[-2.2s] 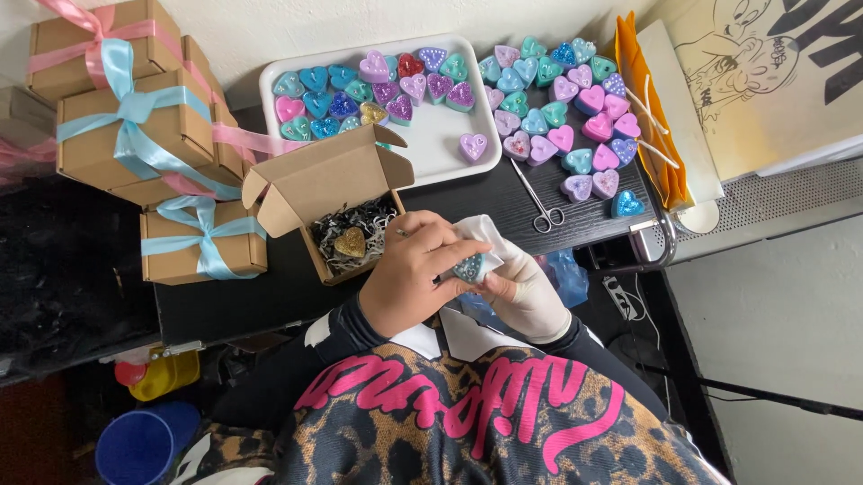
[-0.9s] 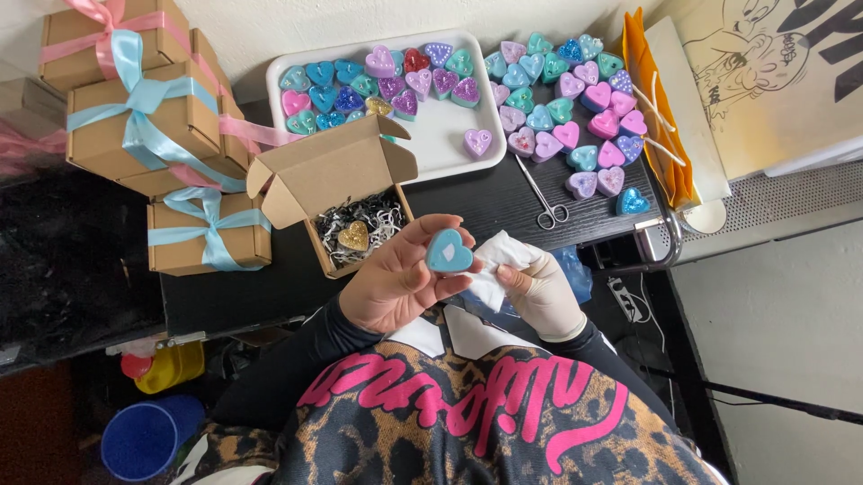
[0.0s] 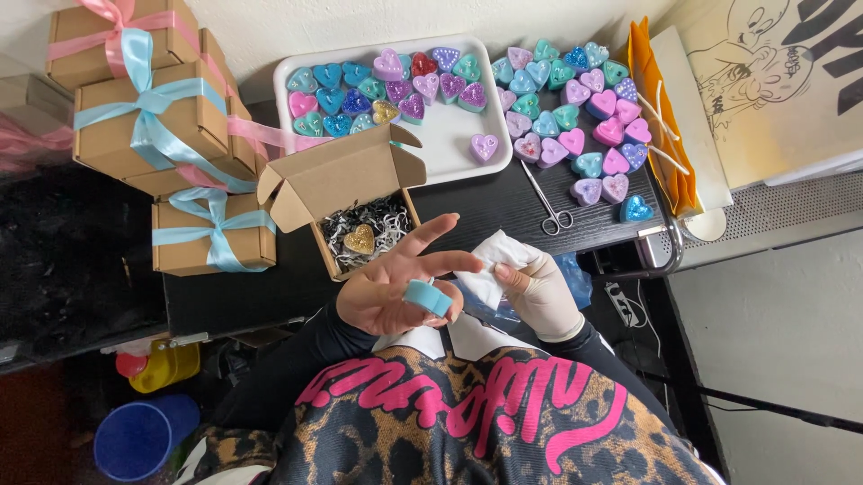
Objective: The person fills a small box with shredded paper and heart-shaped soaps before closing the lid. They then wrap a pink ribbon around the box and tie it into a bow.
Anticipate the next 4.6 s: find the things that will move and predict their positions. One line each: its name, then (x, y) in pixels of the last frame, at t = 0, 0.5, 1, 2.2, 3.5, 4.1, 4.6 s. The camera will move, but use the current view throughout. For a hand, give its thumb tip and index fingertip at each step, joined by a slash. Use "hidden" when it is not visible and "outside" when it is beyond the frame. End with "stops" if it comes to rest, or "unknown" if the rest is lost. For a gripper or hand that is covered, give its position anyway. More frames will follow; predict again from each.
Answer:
light blue heart-shaped soap: (427, 298) (447, 275) (438, 270) (455, 257) (430, 236) stops
white tissue: (495, 264) (488, 212) stops
small brown cardboard box: (360, 222) (360, 222) (360, 222) (402, 218) (410, 226) (412, 222) (418, 227)
left hand: (403, 285)/(451, 220) (452, 311)/(444, 229) (438, 290)/(432, 237) (396, 267)/(362, 198) (407, 278)/(369, 202) (405, 275)/(364, 212) (404, 270)/(376, 207)
right hand: (501, 267)/(486, 252) (503, 244)/(481, 218) (432, 300)/(436, 236) (456, 286)/(447, 243) (433, 260)/(429, 212) (449, 247)/(451, 227) (440, 266)/(460, 202)

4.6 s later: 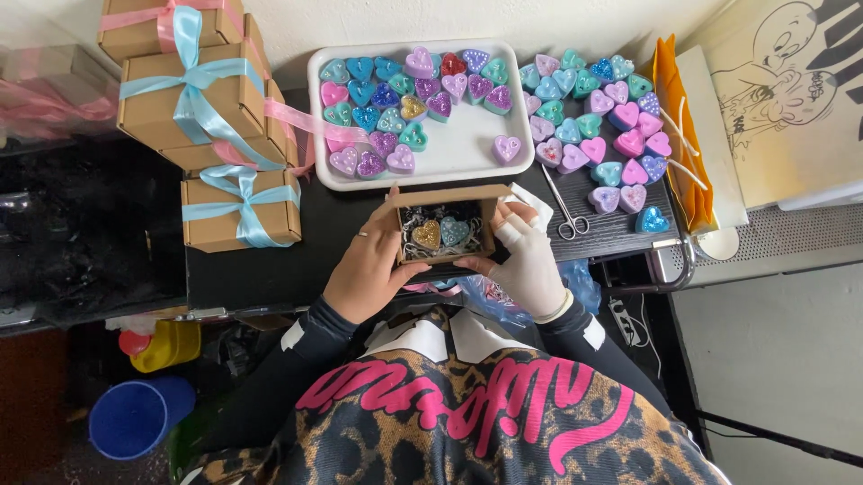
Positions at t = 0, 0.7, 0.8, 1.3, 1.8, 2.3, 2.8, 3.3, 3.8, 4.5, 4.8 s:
small brown cardboard box: (446, 226) (433, 244) (434, 245) (429, 244) (434, 247) (438, 243) (436, 243) (435, 242) (427, 246) (436, 247) (438, 231)
left hand: (426, 269)/(405, 204) (404, 267)/(398, 229) (403, 266)/(399, 230) (420, 269)/(403, 225) (418, 268)/(365, 217) (421, 267)/(386, 223) (419, 271)/(400, 227) (420, 271)/(388, 220) (410, 272)/(398, 248) (428, 293)/(427, 257) (431, 269)/(410, 201)
right hand: (462, 267)/(487, 205) (452, 279)/(464, 229) (457, 270)/(464, 233) (467, 259)/(465, 211) (496, 245)/(478, 187) (495, 234)/(477, 214) (489, 220)/(468, 212) (488, 222)/(468, 212) (459, 269)/(465, 237) (450, 291)/(453, 213) (523, 270)/(531, 269)

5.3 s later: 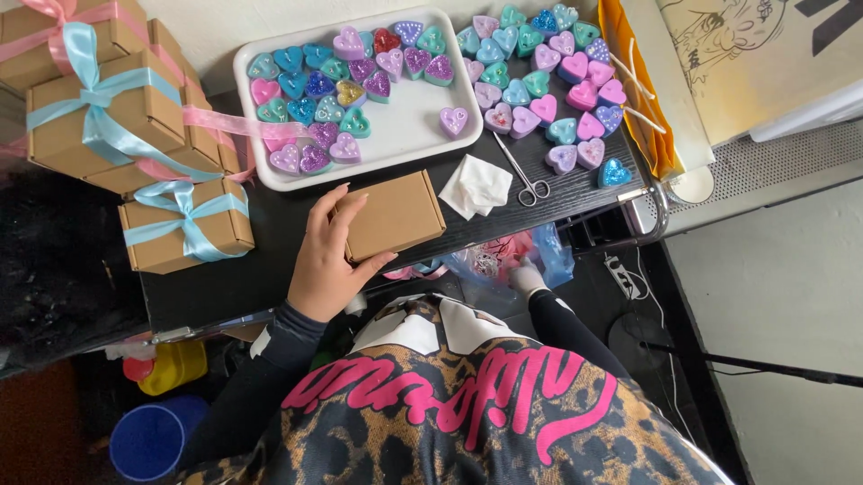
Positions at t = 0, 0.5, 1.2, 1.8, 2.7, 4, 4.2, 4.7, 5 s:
pink satin ribbon: hidden hidden (538, 268) (530, 267) (426, 349) (452, 262) (453, 288) (423, 274) (415, 279)
left hand: (391, 254)/(360, 195) (393, 260)/(360, 201) (355, 248)/(313, 209) (534, 270)/(556, 220) (363, 388)/(382, 386) (369, 268)/(394, 256) (400, 286)/(426, 265) (390, 290)/(409, 269) (406, 361)/(385, 320)
right hand: (507, 263)/(511, 254) (523, 263)/(520, 255) (542, 246)/(545, 234) (549, 280)/(539, 261) (516, 238)/(512, 235) (604, 226)/(595, 205) (533, 250)/(527, 218) (451, 288)/(448, 280) (437, 288)/(428, 288)

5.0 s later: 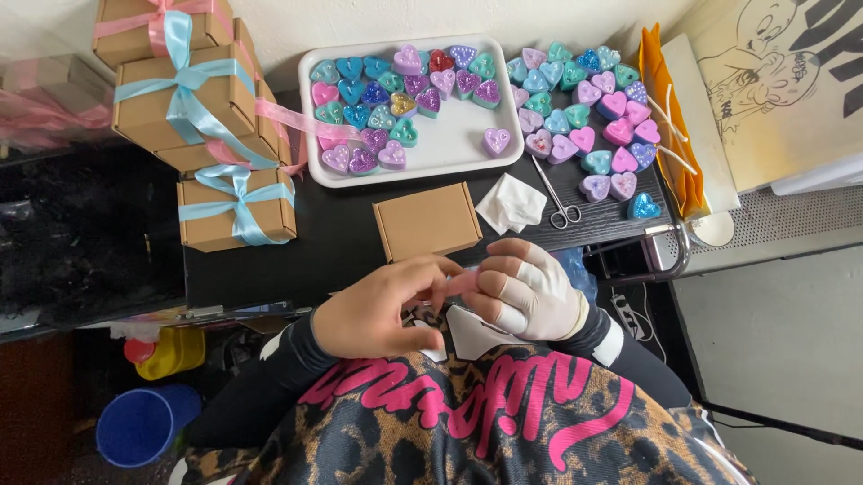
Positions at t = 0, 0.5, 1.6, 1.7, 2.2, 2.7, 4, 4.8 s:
small brown cardboard box: (426, 222) (426, 222) (432, 262) (433, 253) (426, 223) (429, 232) (419, 234) (421, 236)
pink satin ribbon: (460, 282) (432, 292) hidden hidden (364, 289) hidden (485, 210) (485, 201)
left hand: (446, 358)/(430, 317) (412, 302)/(414, 302) (408, 257)/(423, 263) (411, 252)/(425, 261) (412, 209)/(403, 212) (418, 228)/(411, 197) (465, 278)/(454, 199) (459, 256)/(454, 193)
right hand: (475, 294)/(470, 292) (463, 282)/(462, 231) (478, 226)/(426, 197) (470, 217)/(425, 198) (430, 223)/(445, 165) (428, 235)/(436, 172) (499, 184)/(480, 191) (421, 276)/(404, 211)

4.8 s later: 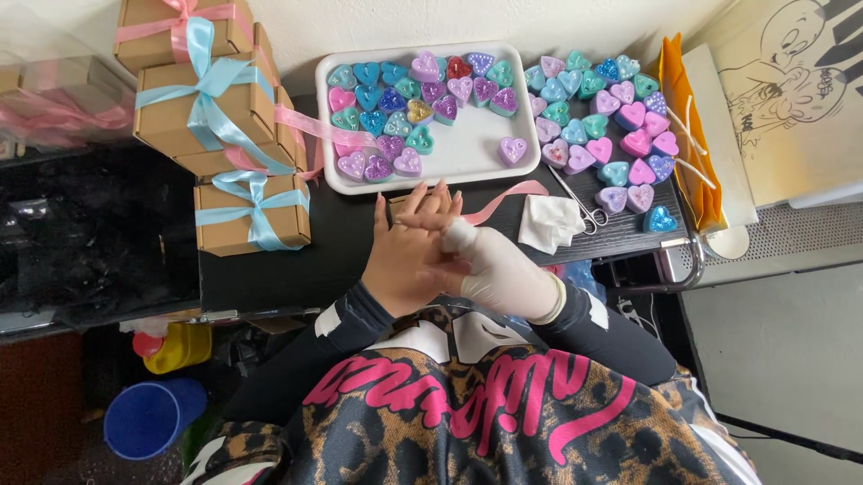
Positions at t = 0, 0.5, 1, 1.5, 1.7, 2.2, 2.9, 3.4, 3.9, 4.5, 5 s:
small brown cardboard box: (426, 240) (427, 242) (432, 244) (438, 242) (439, 241) (441, 236) (444, 235) (448, 236) (440, 230) (465, 241) (471, 243)
pink satin ribbon: (491, 206) (442, 255) (440, 252) (440, 249) (441, 246) (439, 247) (439, 252) (442, 251) (438, 244) (474, 250) (476, 253)
left hand: (464, 260)/(460, 198) (439, 240)/(437, 181) (425, 241)/(428, 174) (413, 238)/(413, 211) (409, 234)/(406, 209) (409, 240)/(408, 206) (407, 251)/(413, 203) (419, 239)/(413, 205) (403, 232)/(403, 197) (403, 244)/(404, 217) (394, 241)/(411, 227)
right hand: (426, 279)/(411, 215) (461, 219)/(452, 187) (468, 247)/(467, 213) (497, 246)/(498, 223) (491, 253)/(486, 239) (466, 270)/(473, 271) (452, 273)/(469, 271) (488, 254)/(497, 272) (486, 247)/(493, 258) (530, 241)/(542, 257) (528, 249)/(546, 263)

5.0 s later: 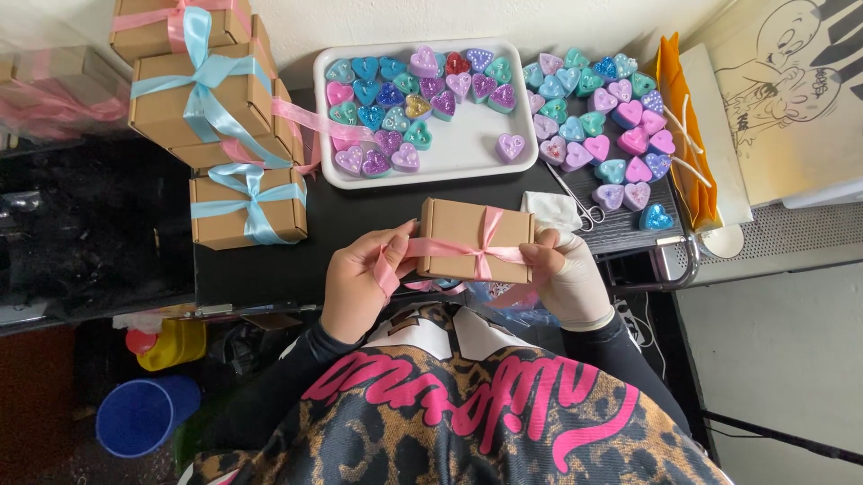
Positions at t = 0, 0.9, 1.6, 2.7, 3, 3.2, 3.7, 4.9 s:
small brown cardboard box: (475, 242) (473, 274) (452, 265) (437, 262) (428, 253) (426, 242) (438, 267) (449, 255)
pink satin ribbon: (480, 253) (482, 283) (454, 271) (438, 264) (430, 257) (427, 250) (434, 275) (455, 266)
left hand: (398, 240)/(415, 226) (398, 272)/(424, 298) (400, 252)/(434, 248) (389, 236)/(419, 237) (383, 232)/(415, 232) (381, 232)/(405, 235) (399, 242)/(422, 230) (406, 240)/(422, 228)
right hand: (532, 249)/(550, 264) (531, 269)/(553, 280) (530, 266)/(473, 238) (512, 273)/(473, 262) (502, 259)/(511, 272) (494, 265)/(519, 275) (499, 284)/(505, 288) (485, 260)/(463, 254)

